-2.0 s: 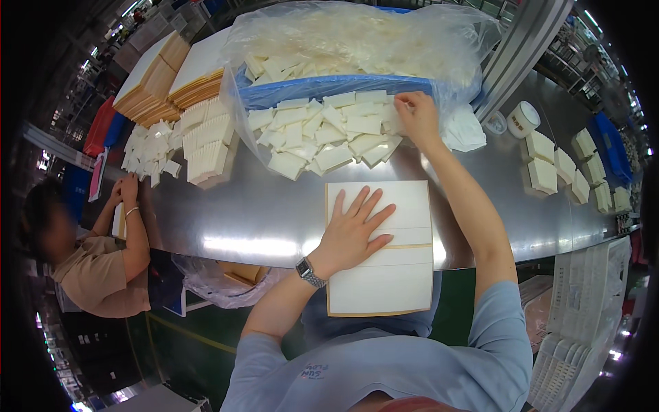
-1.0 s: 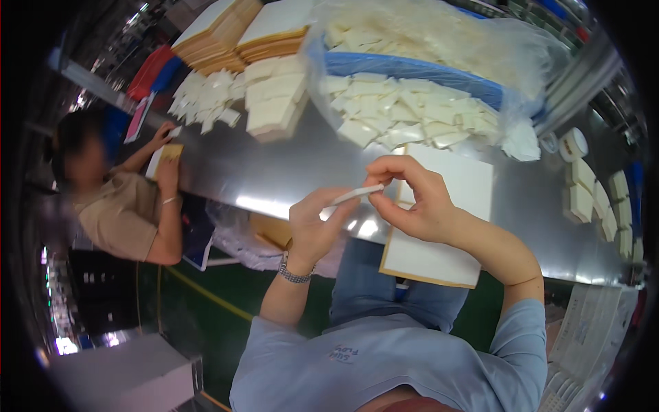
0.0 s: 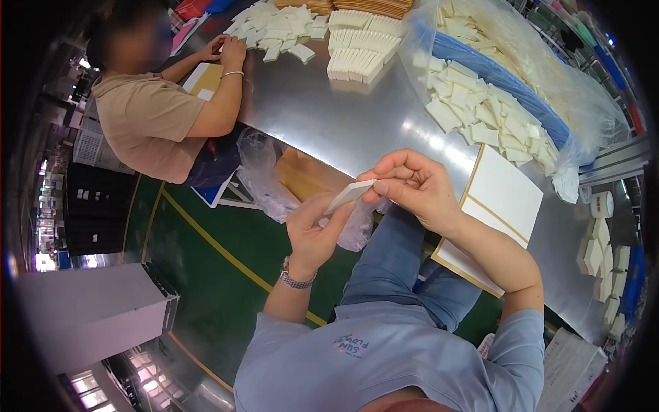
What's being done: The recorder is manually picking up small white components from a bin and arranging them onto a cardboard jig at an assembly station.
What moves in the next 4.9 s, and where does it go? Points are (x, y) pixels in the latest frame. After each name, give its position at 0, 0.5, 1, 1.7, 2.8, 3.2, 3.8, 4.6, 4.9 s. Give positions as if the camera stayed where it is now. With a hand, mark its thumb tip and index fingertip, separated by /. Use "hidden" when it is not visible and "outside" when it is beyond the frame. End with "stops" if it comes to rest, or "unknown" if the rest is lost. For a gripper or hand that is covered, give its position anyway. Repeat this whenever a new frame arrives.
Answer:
white wiping cloth: (566, 183) (566, 183) (566, 183) (566, 183) (566, 183) (566, 183) (561, 186) (393, 217) (375, 204)
cream plastic plate: (349, 195) (350, 198) (350, 199) (343, 198) (340, 199) (306, 191) (366, 182) (349, 195) (322, 192)
left hand: (348, 205)/(345, 194) (348, 208)/(345, 198) (347, 209)/(343, 200) (345, 212)/(341, 201) (344, 211)/(342, 206) (317, 201)/(310, 188) (371, 193)/(364, 175) (348, 204)/(351, 186) (326, 203)/(324, 188)
right hand: (382, 184)/(376, 171) (382, 186)/(377, 176) (378, 178)/(377, 169) (374, 182)/(364, 174) (368, 183)/(362, 175) (458, 148)/(456, 142) (569, 195)/(570, 193) (377, 179)/(367, 175) (361, 172)/(354, 164)

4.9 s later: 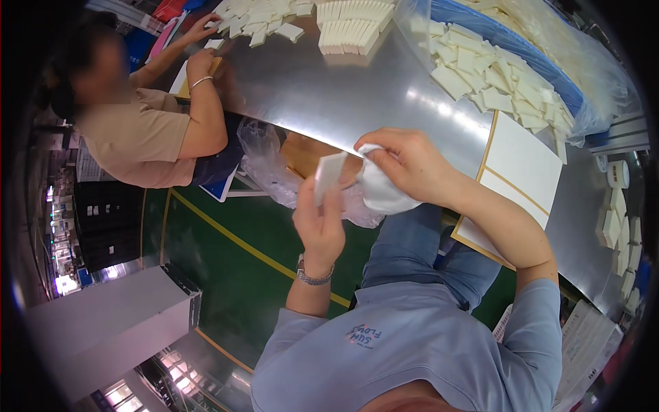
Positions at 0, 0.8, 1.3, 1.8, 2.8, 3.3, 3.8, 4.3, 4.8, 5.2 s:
yellow-backed sheet of white labels: (511, 187) (511, 187) (511, 187) (511, 187) (511, 187) (511, 187) (511, 187) (511, 187) (510, 209) (512, 204)
white wiping cloth: (387, 185) (371, 193) (376, 197) (380, 196) (405, 173) (597, 182) (572, 165) (585, 149) stops
cream plastic plate: (328, 177) (330, 185) (332, 183) (337, 182) (310, 173) (362, 159) (459, 173) (496, 176) (507, 227) (512, 236)
left hand: (334, 189)/(330, 172) (335, 196)/(332, 179) (336, 192)/(335, 175) (334, 191)/(331, 174) (309, 184)/(312, 166) (364, 167)/(366, 153) (459, 173)/(456, 166) (492, 182)/(488, 161) (499, 228)/(519, 226) (498, 240)/(522, 243)
right hand: (369, 151)/(360, 143) (353, 164)/(348, 158) (357, 160)/(347, 159) (359, 160)/(350, 159) (392, 127)/(388, 120) (611, 171)/(602, 177) (572, 169)/(576, 159) (553, 196)/(551, 195) (548, 217)/(541, 197) (548, 210)/(541, 190)

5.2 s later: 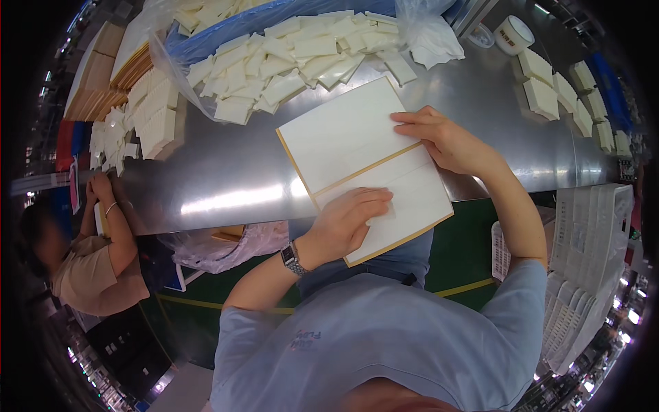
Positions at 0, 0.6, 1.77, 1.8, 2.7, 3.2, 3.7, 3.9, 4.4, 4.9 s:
yellow-backed sheet of white labels: (369, 170) (352, 163) stops
cream plastic plate: (378, 207) (364, 191) stops
white adhesive label: (407, 144) (407, 144) (382, 157) (377, 170) (361, 186) stops
left hand: (367, 219)/(392, 209) (361, 221)/(365, 197) (351, 210)/(351, 181) (351, 210)/(351, 180) unknown
right hand: (426, 143)/(400, 130) (417, 146)/(398, 133) (407, 161)/(407, 151) (401, 173)/(404, 158) (380, 199)/(377, 180) (384, 202)/(376, 168) (392, 197)/(384, 174) (392, 194)/(383, 174) (398, 153)/(388, 134) (401, 122)/(390, 94)

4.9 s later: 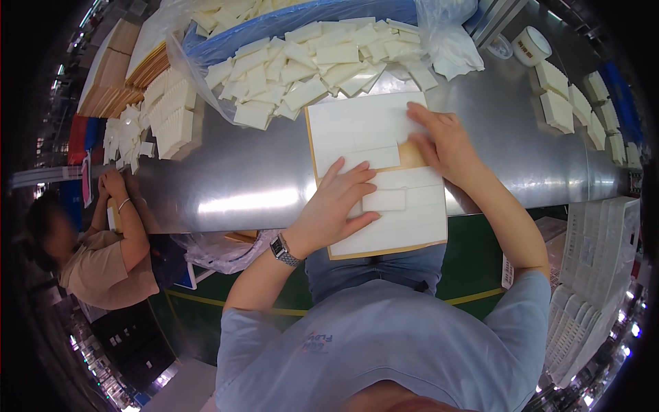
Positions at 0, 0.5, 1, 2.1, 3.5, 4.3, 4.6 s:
cream plastic plate: hidden (307, 48) (342, 135) (383, 200) (385, 197) stops
white adhesive label: (412, 132) (433, 164) (430, 157) (387, 198) stops
left hand: (373, 216)/(376, 191) (339, 77)/(347, 63) (350, 150)/(340, 116) (373, 214)/(371, 169) (373, 216)/(380, 197) (365, 210)/(387, 195) (366, 209)/(386, 194)
right hand: (420, 133)/(411, 105) (451, 154)/(434, 146) (425, 171)/(438, 161) (401, 208)/(402, 185) (401, 210)/(402, 179) (395, 203)/(399, 185) (406, 175)/(403, 156)

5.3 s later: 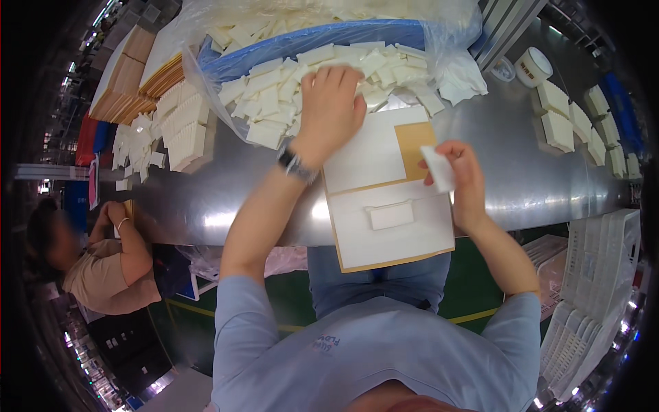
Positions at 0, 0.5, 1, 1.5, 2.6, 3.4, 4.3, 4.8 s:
cream plastic plate: hidden (340, 147) (388, 221) (387, 218) (390, 223) (393, 215) (394, 216) hidden
white adhesive label: (438, 169) (439, 185) (427, 176) (425, 179) (392, 221) (394, 215) (394, 215) hidden
cream plastic plate: hidden hidden hidden hidden hidden hidden (326, 136) (395, 216)
white adhesive label: hidden hidden (409, 117) (409, 117) (409, 117) (402, 103) (440, 172) (428, 170)
left hand: (356, 98)/(362, 84) (346, 152)/(347, 136) (394, 232)/(398, 199) (380, 236)/(375, 199) (381, 236)/(378, 221) (380, 235)/(391, 220) (332, 159)/(329, 138) (385, 238)/(392, 221)
right hand: (461, 156)/(439, 146) (429, 194)/(444, 184) (424, 194)/(432, 183) (426, 197)/(430, 182) (400, 231)/(396, 205) (421, 102)/(417, 85) (435, 187)/(445, 170) (428, 187)/(433, 173)

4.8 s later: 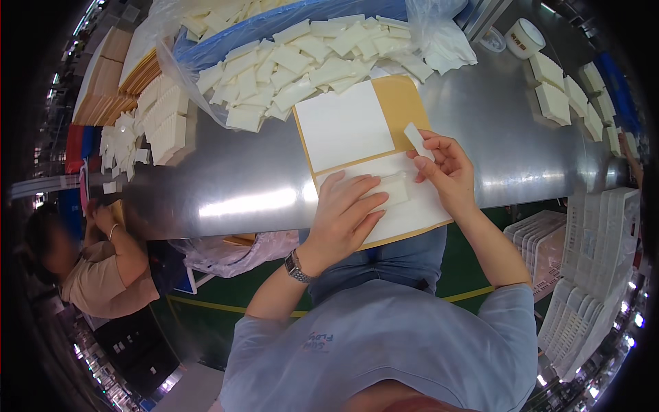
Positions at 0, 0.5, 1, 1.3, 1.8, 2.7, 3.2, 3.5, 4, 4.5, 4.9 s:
white adhesive label: (419, 142) (396, 196) (386, 194) (386, 192) (386, 192) (386, 192) (386, 192) hidden hidden hidden hidden
cream plastic plate: hidden hidden hidden hidden hidden (311, 66) (322, 157) (392, 191) (387, 195) stops
white adhesive label: (374, 148) (374, 148) (374, 148) (374, 148) (374, 148) (437, 130) (421, 139) (422, 137) (399, 193) (389, 198) (388, 197)
left hand: (376, 215)/(383, 197) (380, 213)/(370, 178) (381, 212)/(371, 183) (381, 212)/(375, 194) (376, 212)/(387, 194) (304, 77)/(302, 72) (326, 172)/(326, 145) (388, 214)/(398, 193) (376, 214)/(374, 188) (377, 215)/(367, 179) (379, 214)/(369, 182)
right hand: (419, 160)/(424, 145) (407, 205)/(415, 192) (398, 206)/(403, 197) (400, 205)/(405, 185) (403, 154)/(391, 141) (451, 141)/(448, 143) (430, 154)/(432, 156) (426, 156)/(429, 153) (410, 205)/(417, 182) (403, 209)/(404, 189) (401, 208)/(399, 189)

